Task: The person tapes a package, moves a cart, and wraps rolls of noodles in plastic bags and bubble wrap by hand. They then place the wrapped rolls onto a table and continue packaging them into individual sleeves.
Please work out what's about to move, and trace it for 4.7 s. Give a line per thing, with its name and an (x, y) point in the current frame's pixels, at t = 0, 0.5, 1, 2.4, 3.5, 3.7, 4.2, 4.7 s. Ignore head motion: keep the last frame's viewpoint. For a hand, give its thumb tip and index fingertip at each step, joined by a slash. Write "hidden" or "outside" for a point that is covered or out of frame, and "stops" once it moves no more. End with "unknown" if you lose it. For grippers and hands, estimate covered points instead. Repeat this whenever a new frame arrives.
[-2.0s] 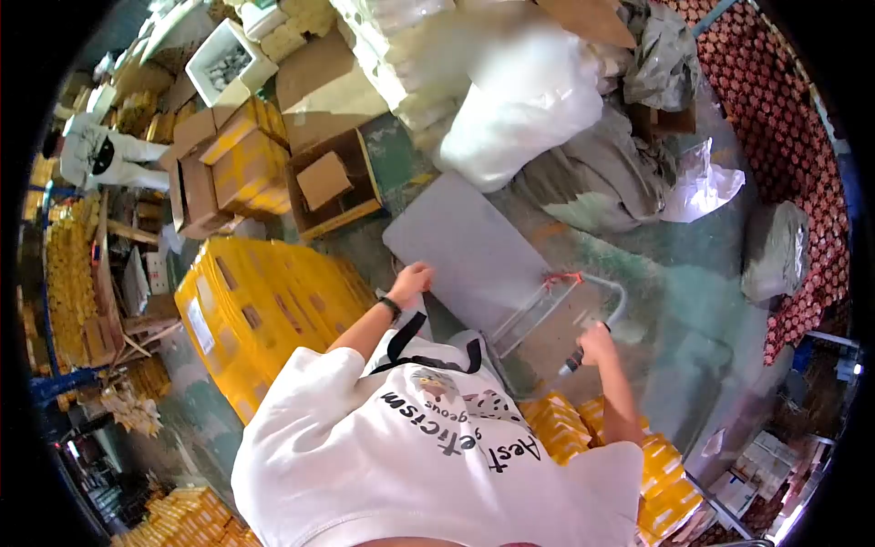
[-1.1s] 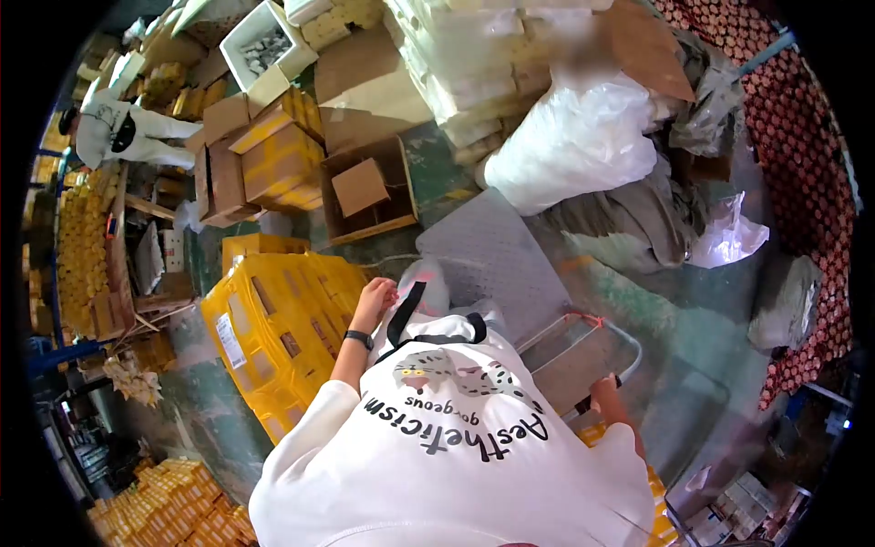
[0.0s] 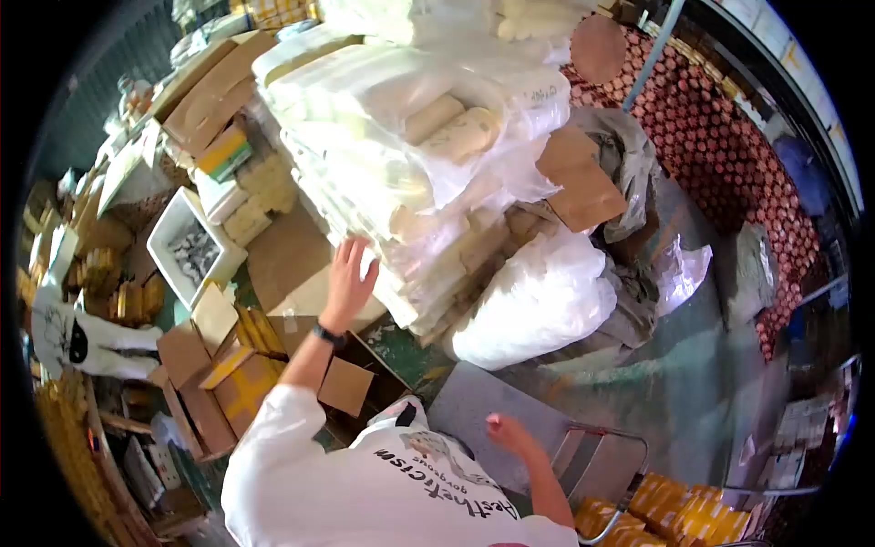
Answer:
translucent plastic bag of noodle rolls: (417, 116) (417, 116) (415, 117) (424, 172) (460, 184) (469, 188) (470, 190) (459, 220)
left hand: (379, 263)/(375, 247) (442, 184)/(425, 160) (445, 174)/(423, 168) (331, 184)/(316, 167) (391, 240)/(386, 223) (501, 303)/(475, 257) (483, 267)/(456, 276) (432, 289)/(411, 291)
right hand: (490, 434)/(493, 427) (493, 473)/(496, 468) (471, 374)/(479, 353) (531, 268)/(535, 266) (570, 252)/(580, 274) (555, 279)/(568, 291) (574, 237)/(594, 205) (548, 205)/(539, 215)

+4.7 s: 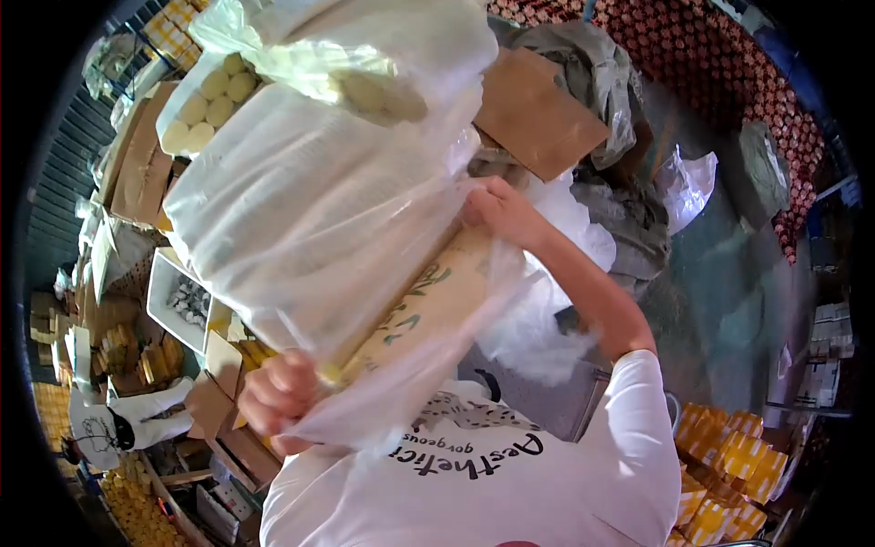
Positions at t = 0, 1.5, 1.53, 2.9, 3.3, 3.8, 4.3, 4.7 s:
gray platform cart with metal handle: (547, 397) (547, 397) (547, 397) (547, 397) (549, 393) (583, 427) (613, 474) (590, 468)
translucent plastic bag of noodle rolls: (349, 267) (519, 434) (520, 434) (573, 429) stops
left hand: (285, 434)/(279, 424) (541, 401)/(541, 402) (543, 398)/(543, 400) (468, 406)/(462, 401) (446, 402)/(442, 404) (555, 457)/(550, 455) (644, 501)/(636, 496) (648, 487)/(641, 486)
right hand: (468, 200)/(459, 217) (560, 467)/(559, 463) (561, 465)/(559, 461) (590, 512)/(590, 510) (645, 478)/(648, 482) (644, 471)/(641, 471) (668, 482)/(661, 474) (667, 454)/(666, 452)

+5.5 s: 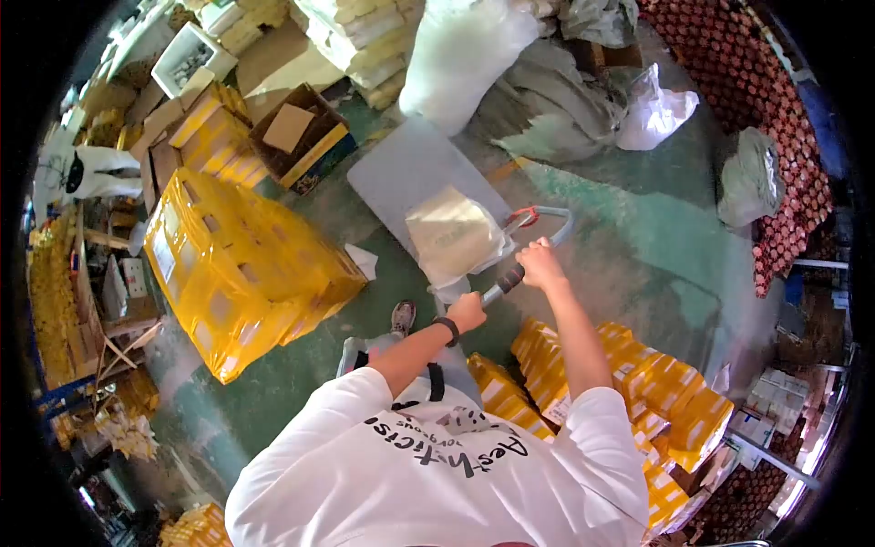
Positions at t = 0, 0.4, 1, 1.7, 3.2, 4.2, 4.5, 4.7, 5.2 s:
gray platform cart with metal handle: (437, 202) (432, 218) (429, 276) (377, 371) (246, 445) (181, 397) (175, 374) (165, 370) (148, 354)
left hand: (480, 313)/(476, 305) (430, 352)/(430, 347) (360, 336)/(362, 330) (316, 425)/(316, 415) (183, 428)/(187, 424) (139, 351)/(143, 352) (124, 341)/(127, 341) (117, 329)/(119, 330) (117, 299)/(119, 302)
right hand: (528, 271)/(526, 265) (488, 340)/(493, 333) (400, 376)/(412, 375) (351, 456)/(360, 452) (188, 451)/(192, 453) (135, 374)/(139, 377) (125, 364)/(129, 368) (116, 349)/(119, 352) (103, 303)/(106, 306)

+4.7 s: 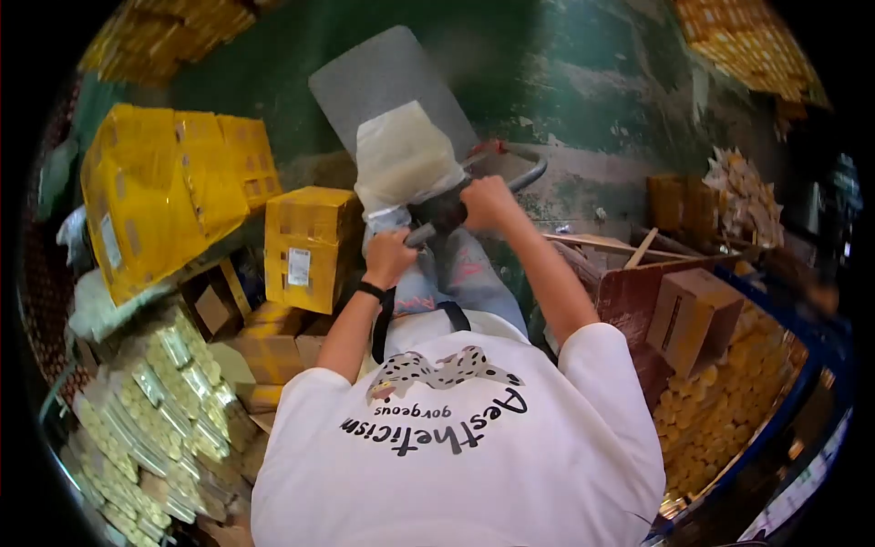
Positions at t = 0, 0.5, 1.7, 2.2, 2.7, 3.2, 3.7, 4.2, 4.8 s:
gray platform cart with metal handle: (399, 120) (466, 175) (643, 189) (654, 170) (636, 160) stops
translucent plastic bag of noodle rolls: (405, 157) (405, 157) (405, 157) (405, 157) (405, 157) (611, 149) (606, 161) (603, 160) (608, 165)
left hand: (411, 246)/(408, 239) (365, 293)/(365, 286) (617, 120)/(619, 121) (620, 139)/(620, 136) (621, 152)/(625, 154) (623, 160)/(617, 159) (609, 136)/(617, 130) (615, 134)/(614, 131) (618, 173)/(614, 171)
right hand: (472, 218)/(475, 207) (474, 327)/(476, 318) (601, 223)/(600, 225) (613, 239)/(611, 240) (587, 149)/(590, 139) (616, 159)/(616, 156) (603, 179)/(611, 181) (598, 174)/(584, 166) (613, 208)/(610, 201)

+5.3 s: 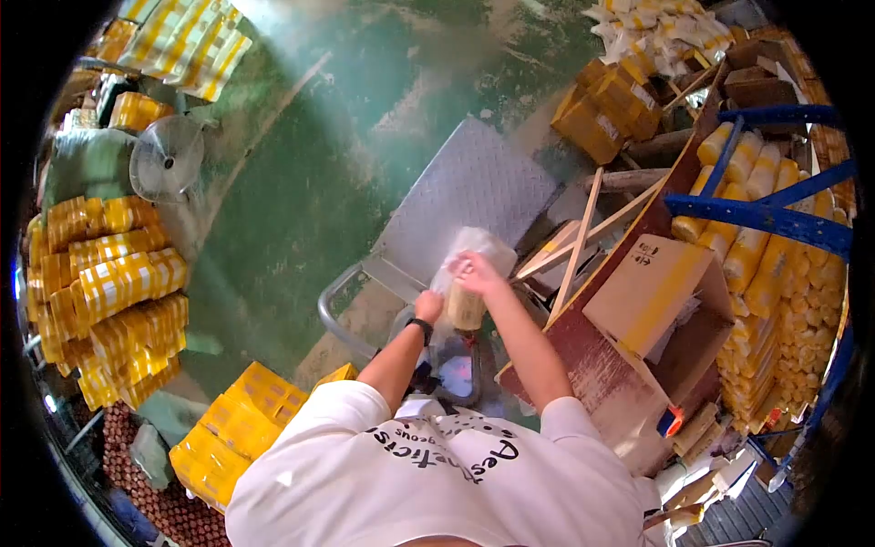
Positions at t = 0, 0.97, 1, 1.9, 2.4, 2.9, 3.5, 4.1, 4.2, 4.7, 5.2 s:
translucent plastic bag of noodle rolls: (472, 273) (448, 269) (448, 268) (457, 269) (448, 278) (450, 285) (451, 270) (447, 283) (447, 283) (452, 274) (454, 269)
wrapped noodle roll: hidden hidden hidden (481, 299) (593, 435) (643, 433) stops
wrapped noodle roll: hidden hidden hidden hidden hidden hidden (455, 302) (627, 424) (624, 419) (635, 428) (635, 428)
left hand: (442, 294)/(439, 298) (437, 304)/(433, 306) (438, 302)/(432, 302) (437, 249)/(441, 247) (406, 283)/(402, 279) (411, 295)/(418, 299) (414, 294)/(412, 295) (404, 293)/(407, 292) (404, 293)/(410, 293) (415, 291)/(417, 289) (421, 280)/(425, 275)
right hand: (463, 255)/(460, 256) (450, 261)/(472, 244) (451, 257)/(473, 242) (472, 314)/(503, 288) (629, 427)/(622, 422) (543, 368)/(539, 363) (449, 292)/(448, 290) (589, 439)/(613, 430) (590, 425)/(610, 416) (460, 258)/(470, 246) (452, 309)/(458, 292)

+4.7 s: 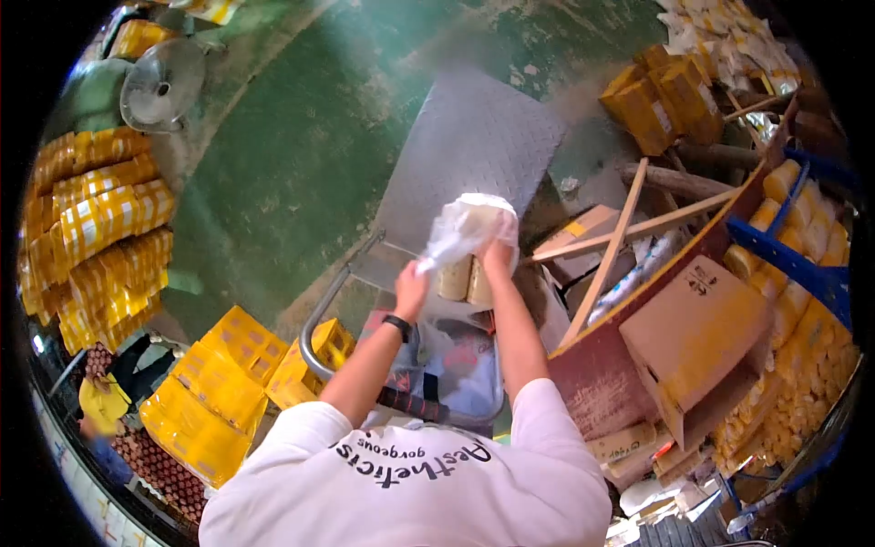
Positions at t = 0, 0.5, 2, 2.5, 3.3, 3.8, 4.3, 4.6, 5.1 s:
translucent plastic bag of noodle rolls: (469, 246) (470, 239) (469, 264) (467, 260) (465, 255) (472, 257) (479, 252) (501, 268) outside
wrapped noodle roll: (483, 278) (483, 269) (610, 435) (619, 440) stops
wrapped noodle roll: hidden hidden (459, 280) (459, 278) (530, 367) (616, 427) stops
left hand: (425, 266)/(427, 263) (434, 253)/(439, 246) (419, 265)/(428, 260) (423, 267)/(430, 263) (417, 263)/(424, 260) (427, 262)/(433, 258) (437, 276)/(443, 291) (486, 265)/(485, 284) outside
right hand: (483, 230)/(498, 218) (467, 295)/(477, 276) (602, 450)/(615, 454) (459, 294)/(482, 273) (544, 400)/(531, 386) (599, 431)/(623, 441) (463, 289)/(457, 290) (496, 305)/(488, 296) (611, 536)/outside

